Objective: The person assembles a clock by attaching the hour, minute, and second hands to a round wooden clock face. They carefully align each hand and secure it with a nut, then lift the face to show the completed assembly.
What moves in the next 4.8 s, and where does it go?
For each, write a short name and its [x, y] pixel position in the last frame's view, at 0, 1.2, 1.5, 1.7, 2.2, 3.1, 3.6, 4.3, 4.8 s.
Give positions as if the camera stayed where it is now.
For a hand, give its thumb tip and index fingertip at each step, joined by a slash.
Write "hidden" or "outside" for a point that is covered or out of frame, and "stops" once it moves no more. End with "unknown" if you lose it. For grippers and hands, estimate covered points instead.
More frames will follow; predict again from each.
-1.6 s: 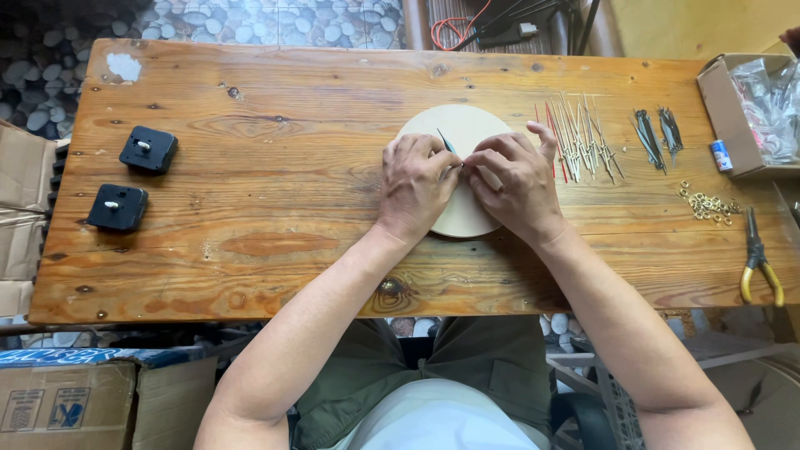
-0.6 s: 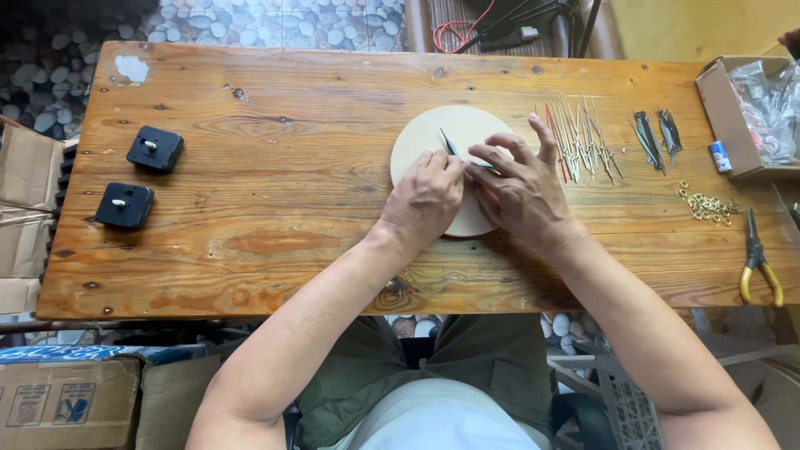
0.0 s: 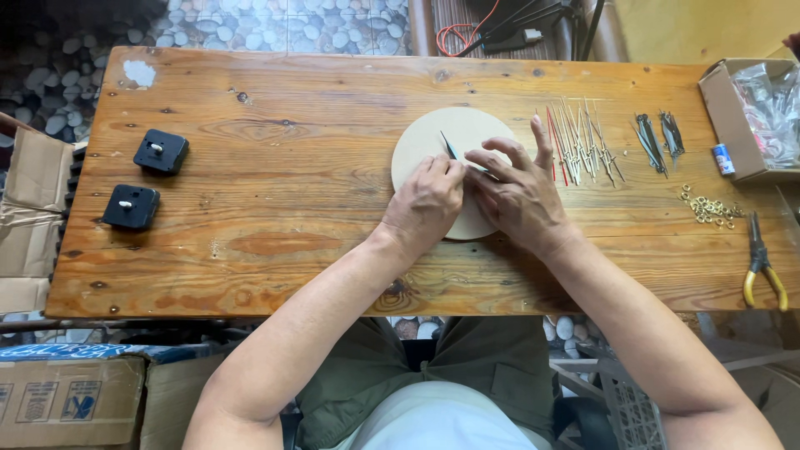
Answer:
left hand: [451, 187]/[455, 174] [451, 189]/[433, 158] [449, 189]/[434, 158] [449, 188]/[434, 158] [449, 188]/[434, 158] [465, 217]/[417, 142] [457, 240]/[414, 142] [451, 225]/[413, 146] [444, 182]/[446, 157]
right hand: [470, 180]/[464, 172] [484, 181]/[485, 171] [482, 179]/[484, 169] [483, 177]/[486, 170] [483, 177]/[485, 167] [494, 188]/[508, 142] [496, 195]/[513, 137] [506, 181]/[522, 141] [519, 198]/[524, 182]

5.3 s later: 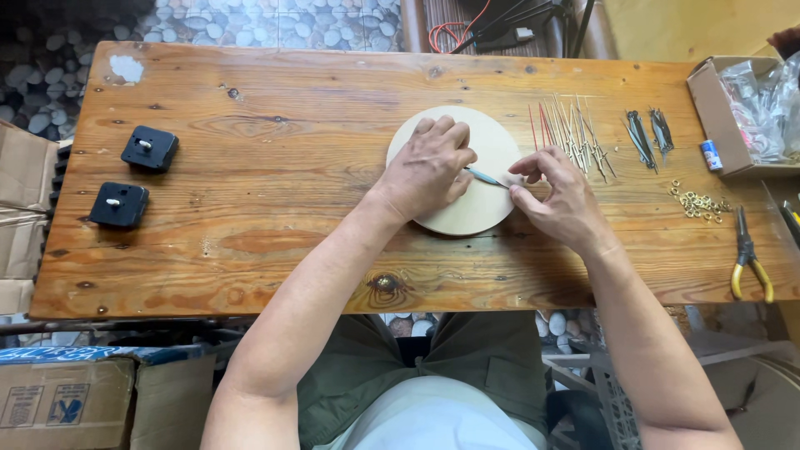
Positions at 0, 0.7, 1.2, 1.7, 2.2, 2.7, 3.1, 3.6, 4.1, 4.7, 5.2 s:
left hand: [467, 179]/[464, 165] [470, 173]/[457, 170] [454, 171]/[448, 163] [455, 166]/[447, 166] [456, 165]/[447, 168] [456, 164]/[446, 169] [455, 163]/[447, 168] [454, 164]/[446, 168] [457, 164]/[447, 167] [448, 164]/[442, 165] [444, 167]/[441, 170]
right hand: [511, 190]/[513, 171] [489, 189]/[495, 168] [486, 185]/[491, 172] [486, 184]/[490, 172] [486, 181]/[491, 172] [487, 179]/[492, 171] [487, 177]/[494, 169] [488, 179]/[495, 170] [503, 186]/[507, 171] [528, 196]/[534, 167] [524, 194]/[529, 167]

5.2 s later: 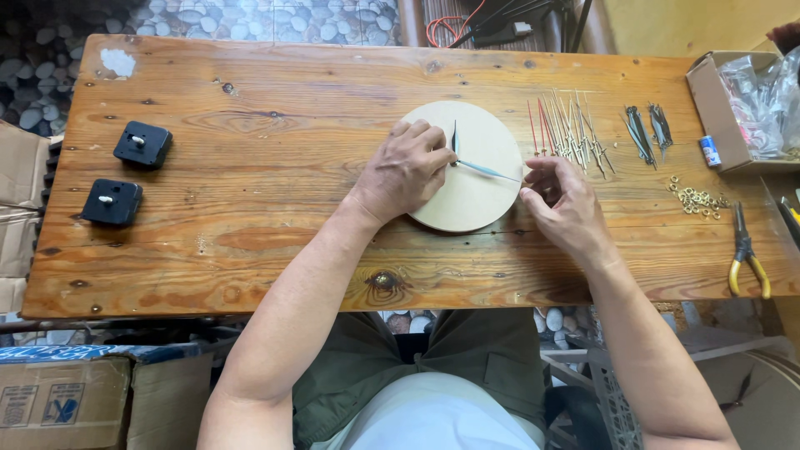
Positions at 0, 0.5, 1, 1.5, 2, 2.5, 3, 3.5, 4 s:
round wooden clock face: [455, 165] [455, 165] [456, 161] [465, 159] [475, 171] [473, 168] [472, 170] stops
long black minute hand: [484, 170] [484, 170] [489, 166] [499, 144] [514, 152] [511, 147] [510, 149] [506, 155] [499, 162]
left hand: [443, 163]/[441, 166] [434, 149]/[437, 150] [413, 131]/[401, 132] [392, 127]/[395, 138] [399, 138]/[407, 145] [393, 142]/[405, 149] [392, 140]/[405, 151] [392, 141]/[414, 145] [391, 140]/[405, 146]
right hand: [524, 191]/[529, 163] [528, 184]/[528, 162] [534, 153]/[526, 147] [542, 156]/[512, 145] [595, 145]/[584, 95] [598, 164]/[579, 127] [593, 173]/[560, 143] [577, 175]/[515, 166] [532, 174]/[476, 158]

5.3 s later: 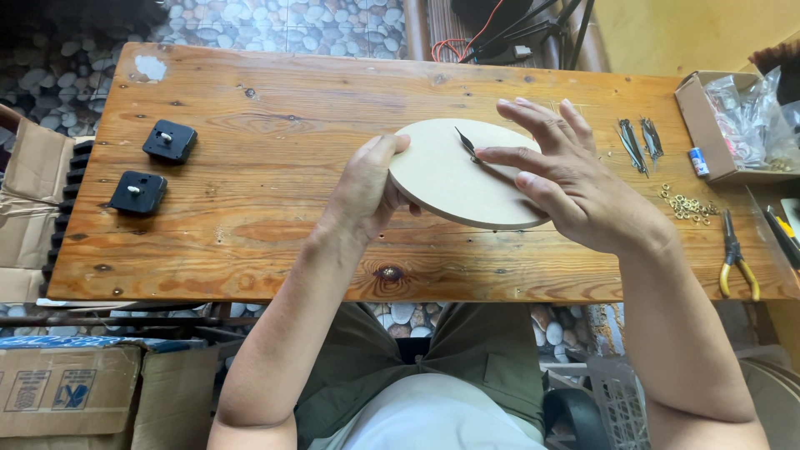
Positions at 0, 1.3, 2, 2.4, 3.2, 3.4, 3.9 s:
round wooden clock face: [478, 171] [460, 126] [488, 152] [472, 138] [484, 146] stops
long black minute hand: [502, 176] [475, 126] [506, 112] [501, 100] [492, 102] [493, 104] [500, 104]
left hand: [404, 139]/[415, 147] [422, 162]/[426, 177] [394, 171]/[410, 178] [380, 188]/[388, 185] [410, 177]/[430, 162] [409, 176]/[431, 158] [392, 151]/[428, 147]
right hand: [524, 174]/[476, 157] [479, 167]/[492, 151] [504, 201]/[497, 164] [567, 199]/[523, 161] [560, 140]/[539, 148] [561, 141]/[538, 148] [576, 137]/[531, 165]

